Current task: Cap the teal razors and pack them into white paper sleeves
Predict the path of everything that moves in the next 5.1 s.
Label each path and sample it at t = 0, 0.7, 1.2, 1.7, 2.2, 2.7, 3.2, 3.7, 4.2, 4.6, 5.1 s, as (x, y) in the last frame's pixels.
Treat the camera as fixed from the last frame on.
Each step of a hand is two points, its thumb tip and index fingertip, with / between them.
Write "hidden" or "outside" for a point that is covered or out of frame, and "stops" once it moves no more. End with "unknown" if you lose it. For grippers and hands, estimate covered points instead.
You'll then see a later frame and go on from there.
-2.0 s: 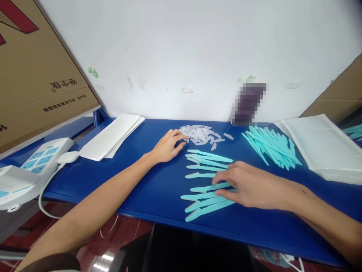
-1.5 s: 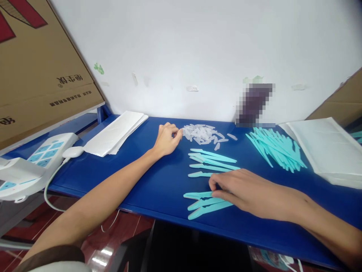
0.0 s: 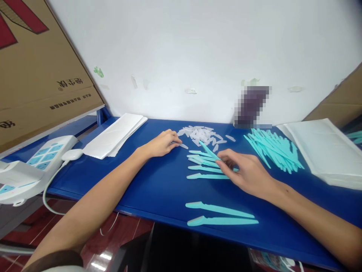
pair of teal razors: (215, 156) (217, 151) (223, 147) (219, 150) (222, 146) (225, 143) (230, 151) (236, 142) (232, 145) (225, 151) (217, 149)
clear plastic razor cap: hidden hidden (170, 145) (171, 145) (172, 143) (185, 139) (209, 159) (208, 148) (212, 153) (208, 152) (199, 144)
left hand: (179, 144)/(183, 144) (180, 144)/(181, 144) (170, 139)/(173, 137) (170, 146)/(173, 145) (169, 145)/(173, 145) (188, 142)/(186, 139) (211, 163)/(211, 160) (206, 151)/(203, 149) (207, 156)/(211, 156) (207, 153)/(208, 149) (199, 147)/(198, 144)
right hand: (219, 163)/(218, 162) (222, 158)/(221, 157) (227, 155)/(226, 155) (224, 156)/(223, 157) (227, 151)/(225, 152) (229, 148)/(220, 149) (212, 157)/(213, 159) (218, 147)/(218, 153) (216, 149)/(217, 154) (218, 153)/(214, 152) (223, 154)/(218, 147)

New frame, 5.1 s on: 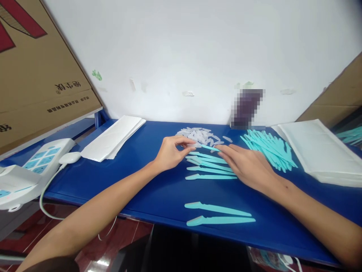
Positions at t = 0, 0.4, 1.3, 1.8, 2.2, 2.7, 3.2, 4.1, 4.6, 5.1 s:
pair of teal razors: (215, 150) (212, 155) (206, 162) hidden hidden hidden hidden hidden hidden hidden
pair of teal razors: (219, 215) (219, 215) (219, 215) (216, 212) (219, 204) (235, 134) (231, 142) (231, 144) (228, 144) (224, 147)
clear plastic razor cap: (197, 145) (198, 153) hidden hidden hidden hidden hidden hidden hidden hidden
clear plastic razor cap: hidden hidden (184, 146) (184, 146) (184, 146) (185, 146) (186, 140) (203, 146) (213, 150) (209, 148)
left hand: (197, 149)/(196, 146) (203, 155)/(203, 153) (178, 126)/(172, 131) (182, 139)/(178, 145) (180, 142)/(180, 142) (182, 147)/(184, 146) (186, 141)/(186, 140) (204, 147)/(203, 145) (209, 154)/(215, 150) (207, 154)/(211, 148)
right hand: (220, 155)/(216, 148) (217, 160)/(213, 154) (211, 167)/(210, 167) (217, 220)/(217, 208) (221, 206)/(224, 206) (233, 137)/(231, 137) (224, 147)/(220, 143) (213, 145)/(212, 152) (212, 152)/(216, 156) (214, 145)/(213, 153)

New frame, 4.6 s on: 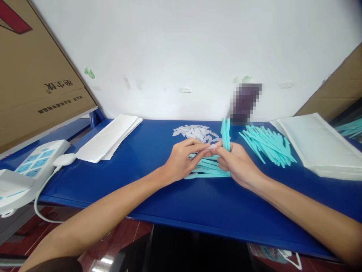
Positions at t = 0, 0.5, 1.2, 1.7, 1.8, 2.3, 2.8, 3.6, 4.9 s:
pair of teal razors: (226, 141) (222, 144) (217, 146) (214, 148) (215, 147) (216, 148) (214, 151) hidden hidden
clear plastic razor cap: (210, 147) (206, 146) (199, 141) (201, 144) (202, 143) (201, 143) (201, 146) hidden hidden
left hand: (207, 152)/(214, 147) (205, 152)/(209, 146) (195, 142)/(198, 140) (197, 146)/(201, 143) (197, 145)/(201, 142) (198, 145)/(200, 143) (200, 148)/(202, 145) (204, 155)/(210, 152) (206, 166)/(197, 163)
right hand: (210, 150)/(215, 153) (212, 142)/(211, 151) (218, 149)/(210, 148) (217, 149)/(211, 155) (218, 149)/(215, 158) (219, 151)/(217, 158) (219, 152)/(214, 158) (215, 161)/(207, 152) (211, 167)/(206, 173)

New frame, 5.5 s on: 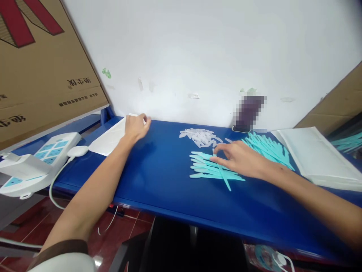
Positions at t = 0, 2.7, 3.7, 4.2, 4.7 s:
bunch of capped teal razors: (215, 167) (209, 156) hidden hidden hidden
white paper sleeve: (113, 137) (176, 137) (193, 128) (305, 109) (350, 112)
left hand: (150, 119)/(148, 123) (159, 119)/(173, 121) (182, 128)/(204, 132) (210, 160)/(223, 188) (301, 163)/(299, 156)
right hand: (211, 158)/(214, 156) (213, 162)/(215, 165) unknown

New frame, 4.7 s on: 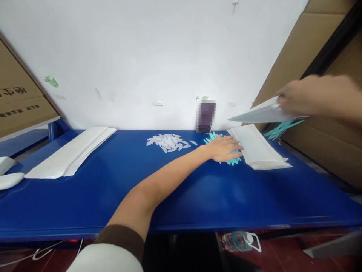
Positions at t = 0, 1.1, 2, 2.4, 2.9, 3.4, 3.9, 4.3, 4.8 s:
white paper sleeve: (265, 113) (240, 142) stops
bunch of teal razors: hidden hidden hidden hidden (204, 157) (211, 167) (211, 167) (206, 171) (202, 177)
left hand: (243, 156)/(243, 150) (216, 151)/(213, 155) (192, 152)/(197, 143) (183, 144)/(189, 135) (146, 143)/(150, 146) (203, 171)/(207, 158) (205, 175)/(208, 166) (204, 176)/(205, 150) (202, 184)/(201, 169)
right hand: (279, 98)/(282, 99) (227, 148)/(233, 152) (200, 157)/(215, 160) (200, 158)/(215, 163) (207, 171)/(217, 174) (205, 152)/(208, 155) (204, 154)/(209, 159) (203, 164)/(209, 169) (212, 190)/(208, 175)

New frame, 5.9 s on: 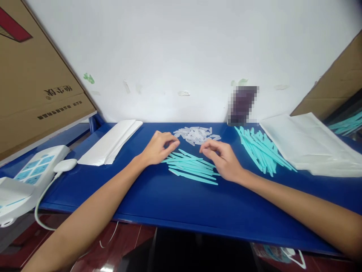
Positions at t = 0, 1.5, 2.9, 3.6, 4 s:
left hand: (180, 143)/(180, 145) (176, 142)/(165, 152) (181, 153)/(182, 147) (182, 154)/(183, 148) (183, 157)/(184, 147)
right hand: (203, 150)/(202, 157) (200, 177)/(193, 175) (199, 176)/(193, 166) (196, 178)/(189, 167) (196, 178)/(191, 170)

